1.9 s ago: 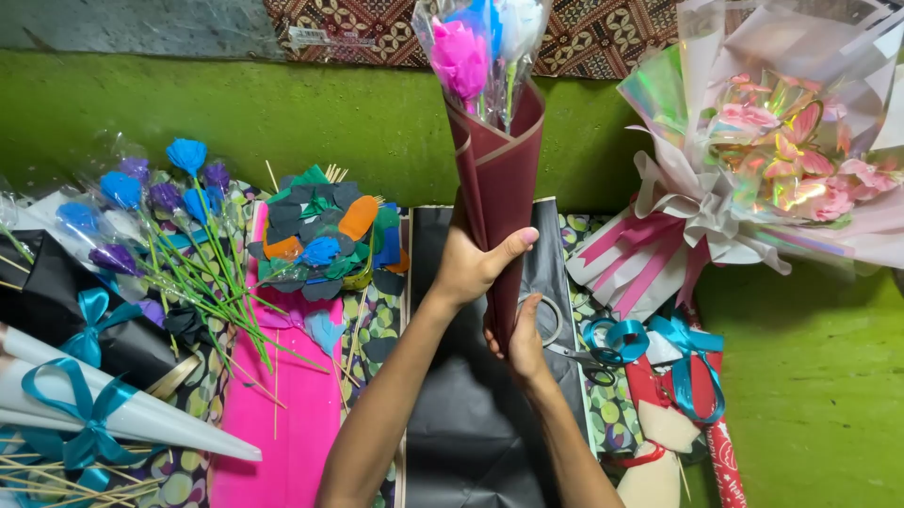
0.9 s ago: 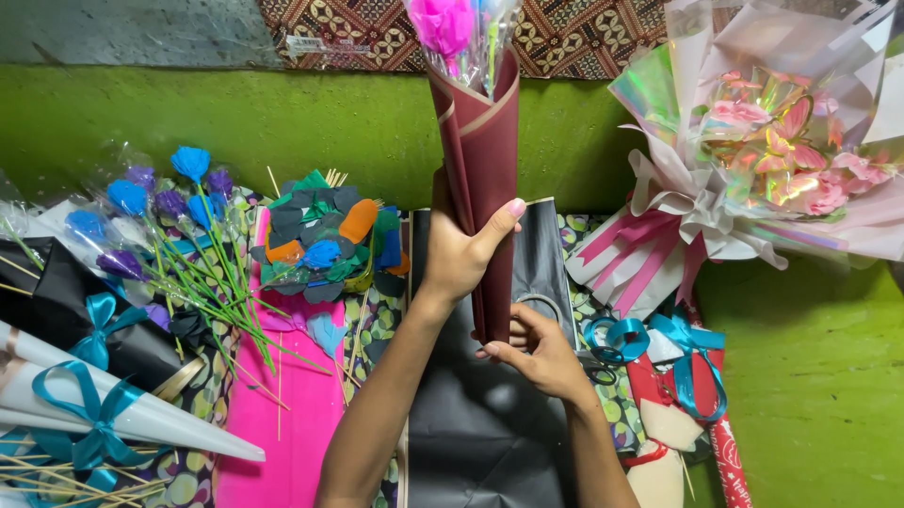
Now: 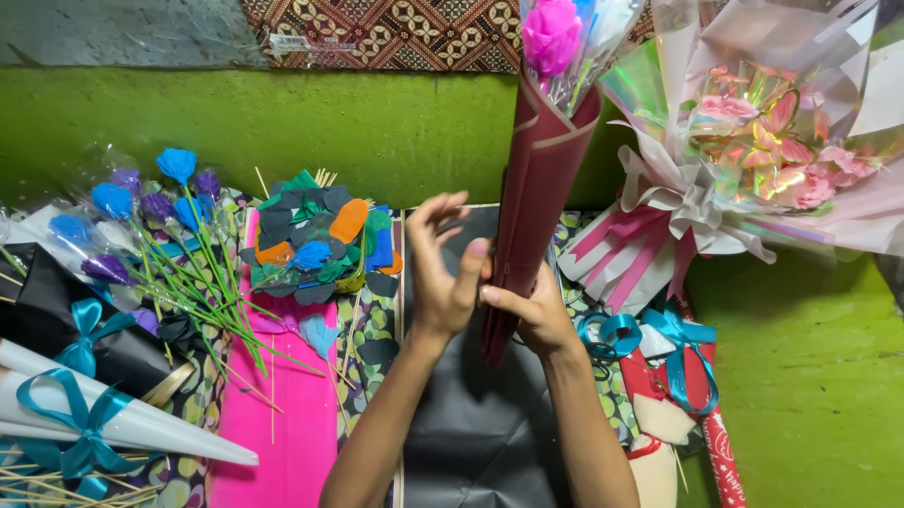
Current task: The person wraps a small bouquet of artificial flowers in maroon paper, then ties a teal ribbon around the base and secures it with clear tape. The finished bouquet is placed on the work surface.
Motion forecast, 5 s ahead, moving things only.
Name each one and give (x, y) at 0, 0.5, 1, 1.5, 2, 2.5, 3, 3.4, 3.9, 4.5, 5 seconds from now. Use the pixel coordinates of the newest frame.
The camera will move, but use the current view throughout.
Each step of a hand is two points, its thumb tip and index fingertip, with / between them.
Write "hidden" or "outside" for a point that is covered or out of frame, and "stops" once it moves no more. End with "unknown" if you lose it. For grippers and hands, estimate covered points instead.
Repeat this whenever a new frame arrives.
maroon-wrapped flower bouquet: (540, 181) (572, 167) (573, 168) (581, 170) (584, 170) (562, 154) (572, 155) (574, 163) (597, 164) (604, 163) (609, 162)
left hand: (482, 243)/(447, 197) (487, 326)/(474, 313) (475, 316)/(473, 308) (481, 319)/(481, 321) (479, 318)/(487, 310) (485, 325)/(498, 318) (481, 333)/(487, 329) (485, 329)/(488, 323) (483, 322)/(481, 316) (490, 316)/(487, 315) (490, 315)/(491, 318)
right hand: (478, 292)/(493, 252) (477, 248)/(507, 235) (471, 248)/(502, 235) (471, 250)/(494, 248) (474, 251)/(498, 247) (481, 239)/(496, 238) (472, 250)/(499, 238) (478, 254)/(504, 241) (486, 247)/(511, 236) (492, 237)/(516, 230) (493, 241)/(522, 231)

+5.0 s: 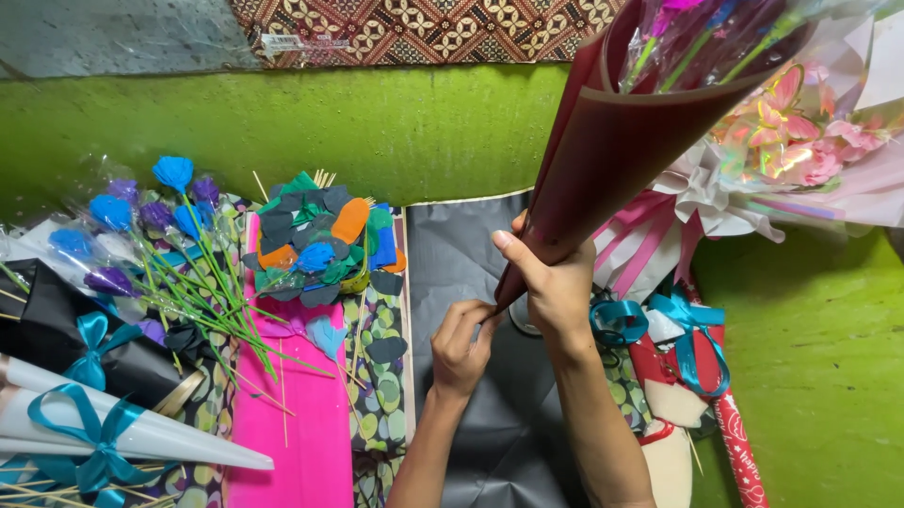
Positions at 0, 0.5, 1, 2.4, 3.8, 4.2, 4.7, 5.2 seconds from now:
maroon-wrapped flower bouquet: (610, 148) (602, 153) (574, 134) (561, 143) (538, 163) (464, 236) (459, 264) (467, 280)
left hand: (496, 309)/(497, 311) (503, 311)/(501, 314) (493, 305)/(500, 295) (501, 347)/(490, 348) (477, 348)/(483, 329) (483, 281)/(471, 238) (476, 275)/(470, 250) (484, 274)/(469, 254)
right hand: (496, 234)/(525, 222) (492, 235)/(520, 223) (477, 240)/(512, 216) (485, 231)/(531, 209) (478, 259)/(520, 229) (442, 333)/(458, 275) (450, 360)/(471, 356) (457, 369)/(476, 348)

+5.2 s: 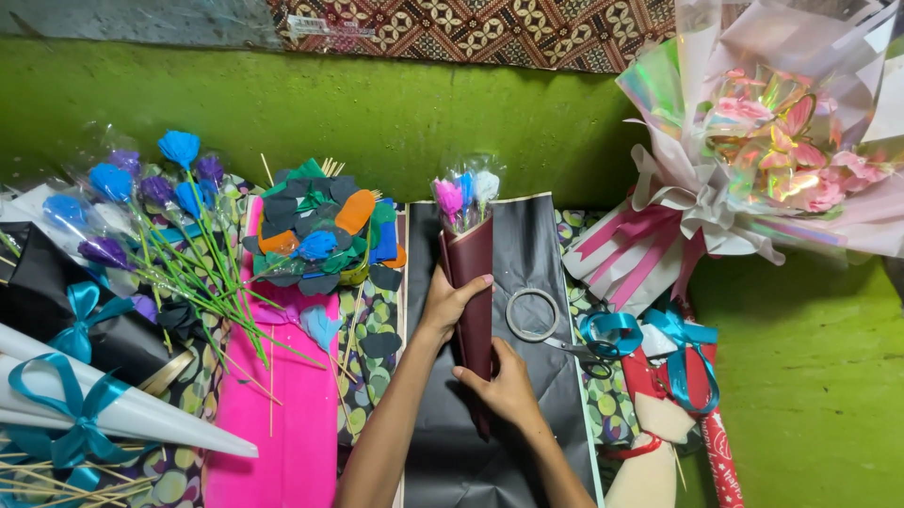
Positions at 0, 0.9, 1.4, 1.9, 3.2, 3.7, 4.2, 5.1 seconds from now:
maroon-wrapped flower bouquet: (470, 282) (461, 300) stops
length of teal ribbon: (614, 333) (609, 326) (629, 320) (627, 323) (471, 307) (516, 290) (466, 296) (499, 347)
teal ribbon roll: (610, 333) (609, 328) (630, 320) (638, 328) (596, 320) (602, 295) (557, 299) (655, 311)
left hand: (490, 277)/(475, 256) (450, 306)/(442, 287) (578, 366)/(587, 312) (590, 302)/(600, 293) (386, 307)/(385, 296) (466, 314)/(460, 305) (539, 331)/(536, 326) (487, 340)/(482, 363)
right hand: (455, 371)/(475, 351) (627, 336)/(630, 308) (646, 297)/(647, 308) (656, 343)/(654, 331) (593, 340)/(599, 336) (595, 319)/(596, 327) (547, 323)/(552, 329) (637, 326)/(643, 332)

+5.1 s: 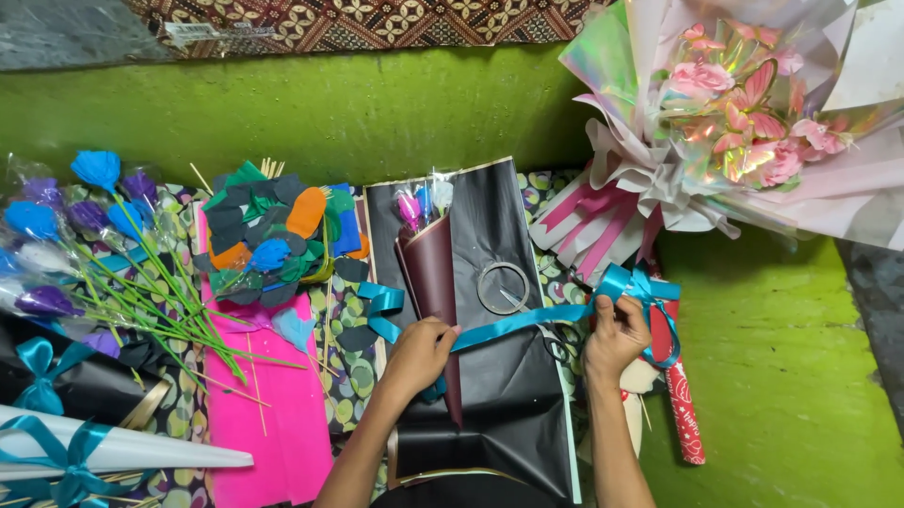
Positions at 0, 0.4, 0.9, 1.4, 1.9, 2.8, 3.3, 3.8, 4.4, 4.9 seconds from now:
maroon-wrapped flower bouquet: (432, 282) (432, 282) (432, 282) (432, 282) (432, 282) (432, 282) (432, 282) (432, 282) (432, 282) (487, 280)
length of teal ribbon: (466, 339) (440, 316) (435, 362) (433, 354) (430, 332) (402, 333) (435, 298) (469, 320) (421, 289) (408, 267)
teal ribbon roll: (616, 285) (581, 279) (601, 278) (570, 292) stops
black-handled scissors: (534, 317) (534, 317) (534, 317) (534, 317) (554, 336) (580, 326) (571, 313) stops
left hand: (456, 329)/(453, 351) (555, 320)/(551, 308) (533, 334)/(540, 342) (504, 328)/(499, 333) (495, 314)/(498, 313) (499, 296)/(500, 298) (461, 289)/(463, 287) (480, 323)/(478, 314) (391, 300)/(388, 298) (371, 278)/(378, 280)
right hand: (602, 295)/(608, 299) (571, 292)/(574, 302) (580, 280)/(594, 287) (552, 290)/(570, 293) (561, 349)/(565, 334) (572, 321)/(584, 348) (582, 327)/(586, 321) (528, 271)/(526, 279) (473, 298)/(482, 300) (485, 326)/(491, 294)

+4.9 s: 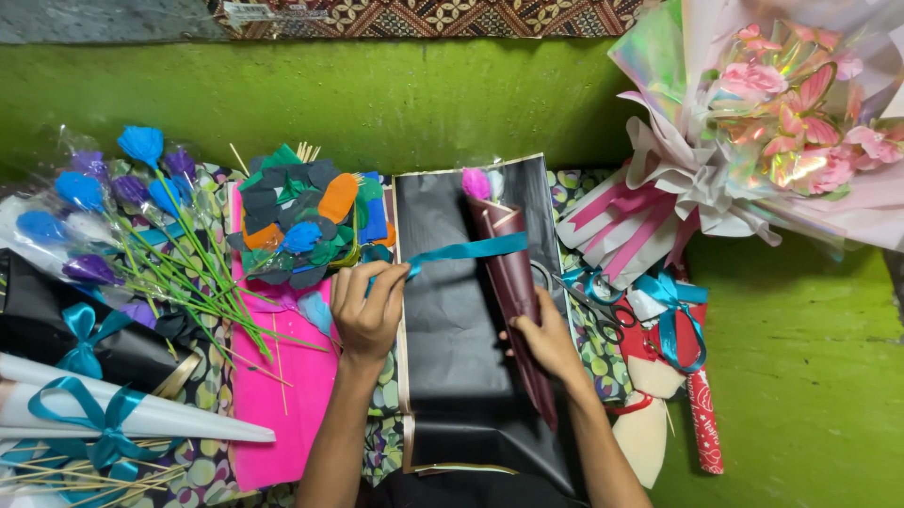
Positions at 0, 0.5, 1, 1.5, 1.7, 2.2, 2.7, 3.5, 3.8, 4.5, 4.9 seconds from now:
maroon-wrapped flower bouquet: (510, 275) (604, 269) (611, 256) (463, 277) (453, 278) stops
length of teal ribbon: (438, 255) (480, 295) (478, 292) (538, 329) (436, 309) (438, 312) (481, 304) (449, 299) (492, 298) stops
left hand: (401, 265)/(408, 267) (429, 298)/(427, 300) (464, 305)/(468, 314) (457, 326)/(451, 321) (426, 318)/(429, 307) (406, 308)/(386, 297) (409, 306)/(379, 279) (420, 294)/(408, 283) (396, 293)/(402, 286) (393, 291)/(390, 293) (389, 271)/(400, 273)
right hand: (506, 320)/(513, 289) (563, 337)/(615, 291) (572, 337)/(619, 297) (461, 336)/(491, 290) (450, 328)/(484, 289) (472, 313)/(492, 292) (481, 310)/(484, 296) (502, 299)/(510, 299) (517, 285)/(520, 265) (573, 260)/(657, 238) (551, 263)/(554, 250)

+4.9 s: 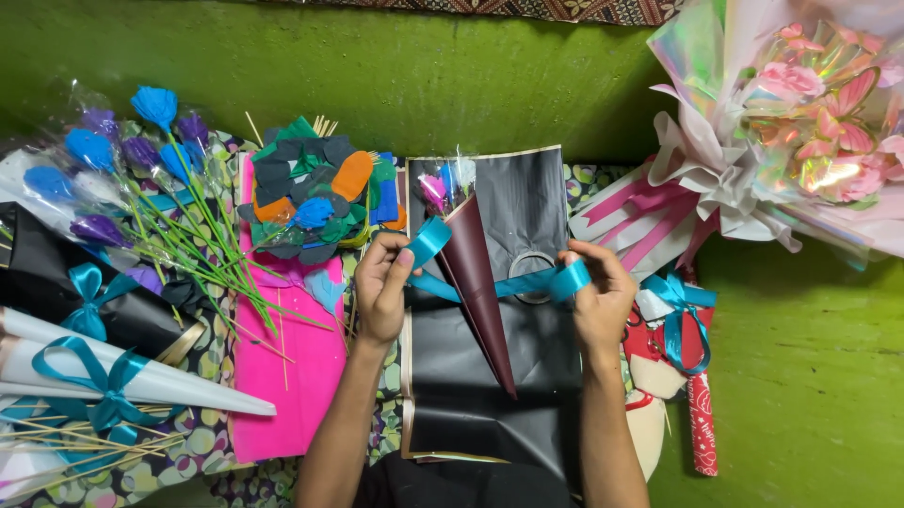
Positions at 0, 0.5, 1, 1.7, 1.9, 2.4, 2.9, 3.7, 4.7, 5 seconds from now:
length of teal ribbon: (508, 286) (514, 284) (512, 233) (522, 229) (520, 220) (511, 220) (510, 211) (503, 289) (484, 157) (507, 160)
left hand: (405, 250)/(415, 253) (438, 238)/(451, 230) (483, 216)/(493, 213) (548, 236)/(546, 204) (532, 230)/(522, 187) (536, 198)/(524, 179) (491, 210)/(508, 193) (449, 180)/(470, 199) (447, 159)/(460, 152) (488, 164)/(493, 163)
right hand: (567, 253)/(570, 241) (592, 273)/(559, 261) (555, 236)/(544, 242) (543, 210)/(534, 221) (524, 199)/(521, 193) (499, 227)/(496, 233) (500, 209)/(498, 220) (559, 242)/(560, 234) (513, 175)/(529, 162) (555, 144)/(529, 143)

